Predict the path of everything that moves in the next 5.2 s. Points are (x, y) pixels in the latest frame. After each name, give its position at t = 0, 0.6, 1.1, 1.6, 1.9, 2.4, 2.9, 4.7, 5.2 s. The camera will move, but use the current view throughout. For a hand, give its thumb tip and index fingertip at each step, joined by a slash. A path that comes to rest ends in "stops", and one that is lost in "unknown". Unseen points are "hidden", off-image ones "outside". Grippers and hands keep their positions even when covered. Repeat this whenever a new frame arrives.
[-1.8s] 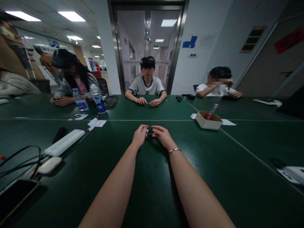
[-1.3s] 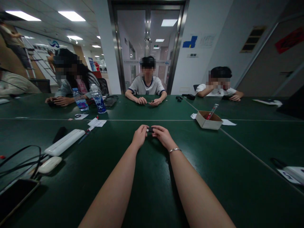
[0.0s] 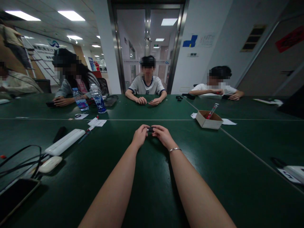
small black USB flash drive: (151, 129) (150, 129) (151, 129) (150, 129) (150, 129) (150, 129) (150, 129) (137, 144) (147, 131)
left hand: (146, 129)/(149, 128) (147, 129)/(149, 128) (146, 129)/(149, 127) (146, 129)/(149, 128) (147, 129)/(149, 128) (146, 127)/(149, 128) (151, 132)/(150, 130) (141, 147)/(142, 145) (151, 133)/(150, 130)

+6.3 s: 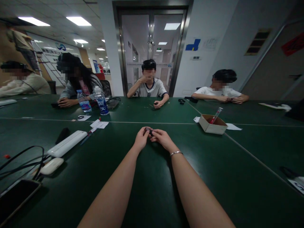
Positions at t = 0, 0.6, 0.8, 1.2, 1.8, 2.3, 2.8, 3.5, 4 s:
left hand: (150, 131)/(151, 129) (150, 131)/(149, 129) (149, 131)/(147, 129) (148, 131)/(147, 131) (148, 130)/(146, 134) (146, 129)/(145, 137) stops

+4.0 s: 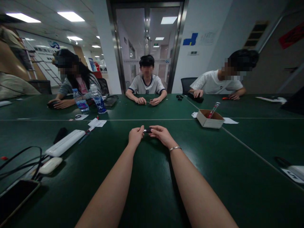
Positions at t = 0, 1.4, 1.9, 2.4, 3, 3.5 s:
left hand: (143, 125)/(143, 135) (145, 127)/(144, 134) (142, 126)/(143, 136) (143, 126)/(142, 136) (144, 126)/(143, 133) (144, 127)/(145, 127)

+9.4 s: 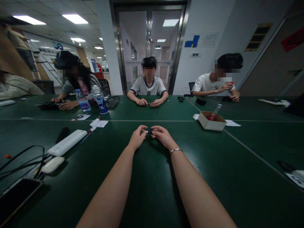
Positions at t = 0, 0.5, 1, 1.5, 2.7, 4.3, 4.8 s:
small black USB flash drive: (149, 132) (150, 131) (150, 131) (150, 132) (148, 133) hidden (160, 133)

